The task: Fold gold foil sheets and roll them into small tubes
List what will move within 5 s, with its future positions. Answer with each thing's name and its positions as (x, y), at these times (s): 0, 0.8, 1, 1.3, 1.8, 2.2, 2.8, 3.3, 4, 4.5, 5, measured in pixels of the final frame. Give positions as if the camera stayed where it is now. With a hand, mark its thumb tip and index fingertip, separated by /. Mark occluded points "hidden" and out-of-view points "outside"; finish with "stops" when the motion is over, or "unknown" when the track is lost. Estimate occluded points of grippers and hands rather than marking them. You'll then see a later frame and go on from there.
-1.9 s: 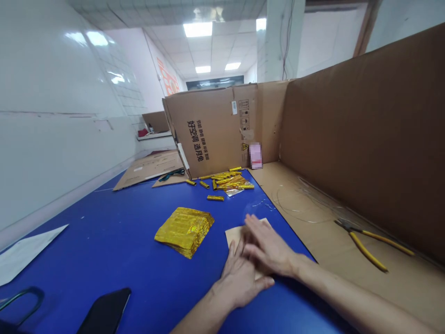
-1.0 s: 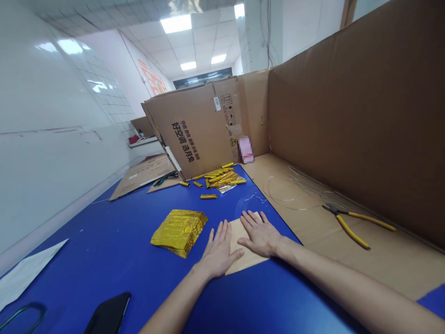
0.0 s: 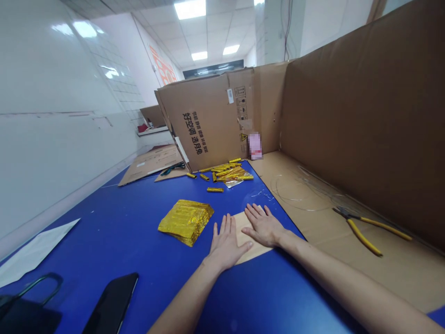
gold foil sheet with tan paper backing: (248, 236) (247, 235) (249, 235) (250, 241) (250, 239) (244, 240) (241, 235) (245, 241) (245, 239) (243, 237) (239, 229)
left hand: (251, 244)/(233, 219) (269, 238)/(254, 213) (256, 252)/(243, 224) (265, 304)/(249, 250) (261, 303)/(250, 253) (255, 284)/(243, 247) (252, 243)/(240, 219) (247, 251)/(240, 224) (251, 270)/(241, 230) (254, 280)/(245, 236) (229, 241)/(235, 237)
right hand: (244, 229)/(246, 210) (248, 231)/(245, 213) (247, 228)/(246, 210) (244, 216)/(246, 199) (241, 260)/(234, 232) (244, 235)/(245, 214) (242, 233)/(247, 214) (234, 244)/(233, 220) unknown

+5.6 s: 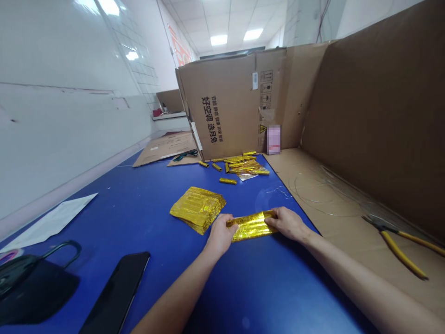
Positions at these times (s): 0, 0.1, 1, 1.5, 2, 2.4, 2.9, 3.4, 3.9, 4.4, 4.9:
left hand: (235, 225)/(237, 223) (234, 225)/(236, 223) (236, 227)/(228, 222) (235, 227)/(233, 225) (233, 219)/(231, 222) (231, 218)/(228, 220) (230, 216)/(228, 217) (228, 216)/(228, 219) (237, 222)/(234, 211) (279, 265)/(263, 227) unknown
right hand: (268, 220)/(269, 224) (268, 219)/(269, 223) (266, 220)/(269, 222) (266, 221)/(268, 223) (265, 210)/(268, 201) (266, 206)/(268, 208) (268, 206)/(271, 209) (269, 205)/(268, 211) (268, 208)/(268, 214) (265, 210)/(265, 216) (243, 240)/(239, 220)

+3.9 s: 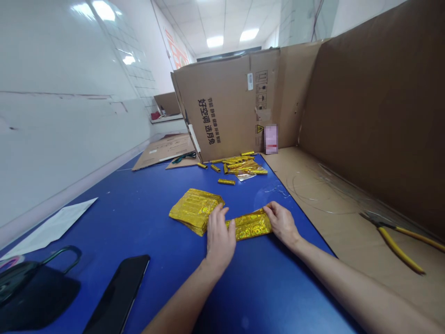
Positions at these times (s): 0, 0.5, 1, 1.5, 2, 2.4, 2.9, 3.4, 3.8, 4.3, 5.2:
left hand: (235, 222)/(232, 212) (277, 265)/(262, 227) unknown
right hand: (266, 208)/(266, 214) (263, 210)/(263, 216) (241, 241)/(238, 221) (244, 237)/(246, 217) (244, 239)/(247, 217) (245, 245)/(246, 218) (251, 241)/(252, 216) (219, 239)/(228, 216) (248, 237)/(248, 215) (257, 242)/(254, 217) (256, 241)/(254, 216)

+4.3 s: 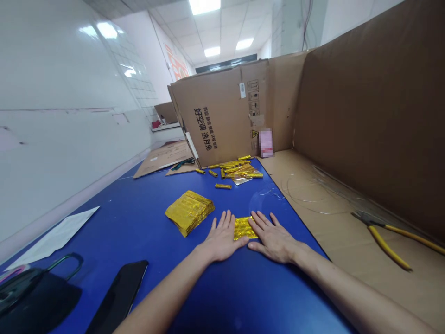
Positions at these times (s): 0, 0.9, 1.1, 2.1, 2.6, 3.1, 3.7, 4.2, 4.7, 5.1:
left hand: (251, 238)/(239, 215) (253, 245)/(244, 219) (248, 263)/(237, 228) (251, 273)/(239, 234) (241, 248)/(233, 221) (268, 240)/(259, 216) (254, 280)/(242, 236) (254, 280)/(244, 235) (245, 259)/(237, 228) (290, 258)/(271, 218)

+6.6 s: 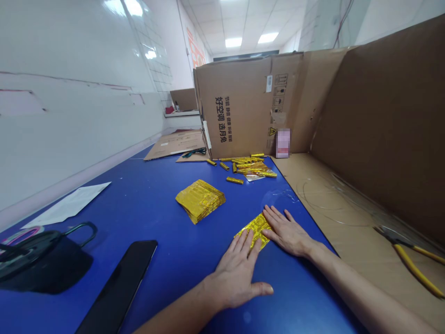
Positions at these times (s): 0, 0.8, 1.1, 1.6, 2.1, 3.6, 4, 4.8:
left hand: (274, 292)/(261, 240) (275, 256)/(264, 221) (263, 264)/(254, 226) (251, 242)/(253, 227) (242, 230)/(241, 217) unknown
right hand: (264, 230)/(263, 212) (264, 234)/(264, 211) (271, 241)/(264, 214) (273, 223)/(268, 225) (273, 218)/(276, 227) (264, 252)/(262, 219) (266, 244)/(268, 216) (279, 227)/(269, 218)

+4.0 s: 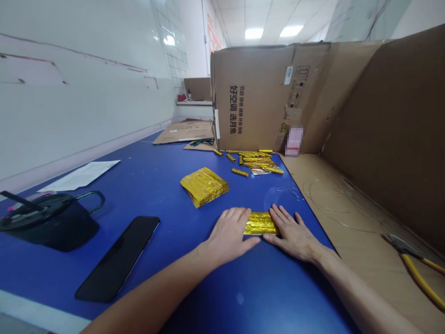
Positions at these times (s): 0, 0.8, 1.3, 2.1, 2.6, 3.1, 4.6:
gold foil sheet with tan paper backing: (259, 224) (262, 221) (266, 218) (256, 214) (259, 212) (260, 214) (261, 218)
left hand: (258, 240)/(251, 213) (263, 253)/(259, 233) (260, 251)/(259, 236) (242, 232)/(247, 228) (239, 224)/(243, 224) (240, 220)/(241, 222) (240, 220)/(240, 219)
right hand: (265, 235)/(269, 210) (280, 221)/(271, 212) (290, 206)/(291, 201) (276, 238)/(266, 225) (273, 224)/(273, 233) stops

